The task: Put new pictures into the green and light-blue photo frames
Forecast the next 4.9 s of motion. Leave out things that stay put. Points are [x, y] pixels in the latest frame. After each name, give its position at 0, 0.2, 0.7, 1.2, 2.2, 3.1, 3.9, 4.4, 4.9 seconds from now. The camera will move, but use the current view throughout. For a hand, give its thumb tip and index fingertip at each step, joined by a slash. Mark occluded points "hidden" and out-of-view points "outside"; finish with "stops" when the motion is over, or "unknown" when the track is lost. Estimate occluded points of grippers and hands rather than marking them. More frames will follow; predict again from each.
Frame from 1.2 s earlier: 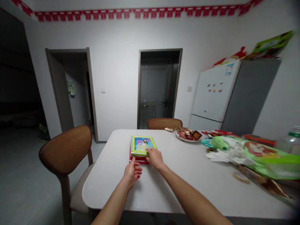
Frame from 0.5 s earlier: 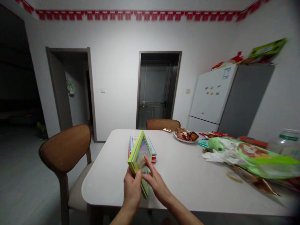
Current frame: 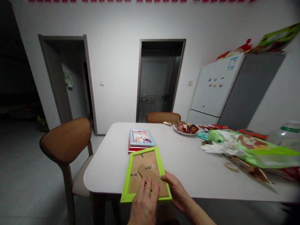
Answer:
brown backing board of green frame: [145, 174] [148, 176] [148, 177] [144, 175] [144, 176] [146, 176] [111, 174] [106, 177] [106, 177]
left hand: [150, 197]/[159, 183] [156, 201]/[163, 189] [155, 206]/[161, 194] [139, 207]/[141, 197] [139, 207]/[138, 186] [139, 204]/[141, 188] [102, 175]/[100, 167] [131, 180]/[129, 166] [154, 190]/[150, 171]
right hand: [161, 177]/[153, 171] [161, 178]/[156, 172] [164, 177]/[161, 175] [147, 192]/[144, 188] [142, 160]/[143, 162] [148, 177]/[147, 173] [161, 173]/[162, 168] [163, 167]/[160, 156] [160, 169]/[157, 157]

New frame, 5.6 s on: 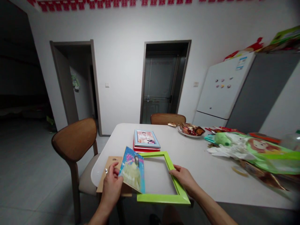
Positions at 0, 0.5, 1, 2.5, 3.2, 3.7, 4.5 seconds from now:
brown backing board of green frame: [112, 174] [112, 174] [112, 174] [112, 174] [118, 174] [120, 171] [158, 174]
blue picture of woman in yellow dress: [133, 170] [138, 175] [139, 172] [157, 174] [157, 175] [157, 175] hidden
left hand: [121, 175]/[119, 163] [122, 186]/[124, 175] [135, 192]/[141, 173] [154, 207]/[156, 188] [107, 197]/[110, 177] [113, 185]/[115, 173] [154, 201]/[154, 192]
right hand: [171, 171]/[166, 166] [172, 172]/[171, 166] [147, 169]/[147, 157] [164, 166]/[163, 165] [127, 184]/[128, 175] [130, 185]/[127, 168] [170, 187]/[164, 180]

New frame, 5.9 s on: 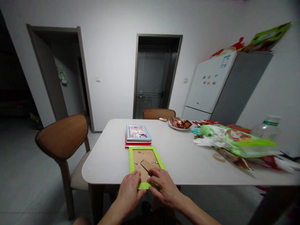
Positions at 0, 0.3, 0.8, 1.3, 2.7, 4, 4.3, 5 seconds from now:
green photo frame: [146, 166] [146, 167] [144, 168] [143, 170] [162, 148] [180, 155] stops
light-blue photo frame: [138, 133] [138, 133] [138, 133] [138, 133] [138, 133] [138, 133] [137, 135] [141, 152]
blue picture of woman in yellow dress: hidden hidden hidden hidden [165, 148] [180, 155] stops
left hand: [142, 190]/[141, 174] [141, 191]/[141, 174] [142, 194]/[141, 176] [140, 199]/[140, 179] [165, 162]/[160, 152] [151, 158]/[148, 151] [136, 147]/[134, 148] [140, 171]/[144, 157]
right hand: [150, 187]/[146, 183] [142, 168]/[138, 166] [140, 162]/[137, 160] [140, 152]/[142, 154] [164, 157]/[160, 155] [150, 144]/[148, 139] [138, 145]/[136, 141] [152, 143]/[146, 139]

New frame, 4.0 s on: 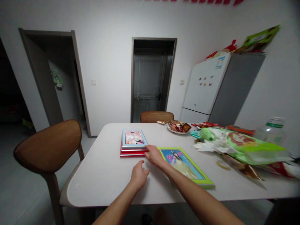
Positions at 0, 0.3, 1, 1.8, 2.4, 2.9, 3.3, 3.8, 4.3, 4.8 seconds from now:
light-blue photo frame: [134, 139] [132, 142] [134, 169] [134, 187] [134, 186] [137, 181] [138, 181] [133, 183] [135, 185] [133, 182]
brown backing board of light-blue frame: hidden hidden [131, 173] [132, 189] [134, 186] [143, 182] [141, 179] [132, 184] [133, 187] [131, 183]
left hand: [148, 170]/[146, 161] [131, 157]/[130, 157] [134, 192]/[138, 174] [141, 220]/[149, 207] [130, 219]/[131, 207] [133, 215]/[132, 193] [135, 217]/[130, 201] [130, 215]/[131, 206] [129, 216]/[132, 201] [129, 218]/[131, 209]
right hand: [147, 153]/[145, 146] [134, 154]/[132, 149] [148, 157]/[142, 151] [153, 185]/[149, 172] [146, 173]/[144, 175] [134, 196]/[134, 187] [126, 183]/[126, 180] [127, 167]/[129, 167] [131, 168]/[132, 168] [141, 195]/[138, 181]

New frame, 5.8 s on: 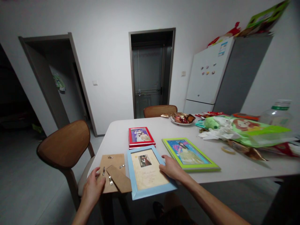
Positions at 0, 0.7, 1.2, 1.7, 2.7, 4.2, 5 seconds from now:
brown backing board of light-blue frame: [114, 174] [106, 175] [106, 175] [106, 175] [106, 175] [105, 174] [147, 170]
pink portrait picture with cream back: [148, 169] [147, 162] [132, 162] [129, 171] [151, 165] [151, 169] hidden
left hand: [104, 176]/[101, 168] [158, 179]/[151, 162] [123, 168]/[122, 155] [116, 184]/[116, 175] [134, 171]/[128, 160] [104, 188]/[104, 176] [150, 190]/[149, 174]
right hand: [162, 165]/[162, 156] [161, 162]/[160, 148] [163, 163]/[162, 154] [163, 166]/[161, 159] [157, 160]/[152, 151] [114, 192]/[111, 175] [165, 179]/[158, 172]

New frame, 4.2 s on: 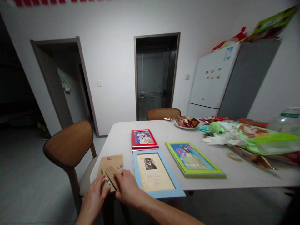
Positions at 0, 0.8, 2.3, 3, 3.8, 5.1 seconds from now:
brown backing board of light-blue frame: [111, 174] [152, 172] [154, 171] [151, 170] [150, 171] [156, 171]
left hand: [108, 188]/[107, 176] [154, 193]/[152, 177] [155, 202]/[152, 189] [153, 199]/[152, 191] [152, 199]/[151, 192] [150, 200]/[155, 183]
right hand: [117, 192]/[115, 176] [169, 182]/[161, 175] [164, 166]/[162, 167] [150, 171]/[146, 171] [155, 185]/[153, 189] [155, 148]/[154, 150]

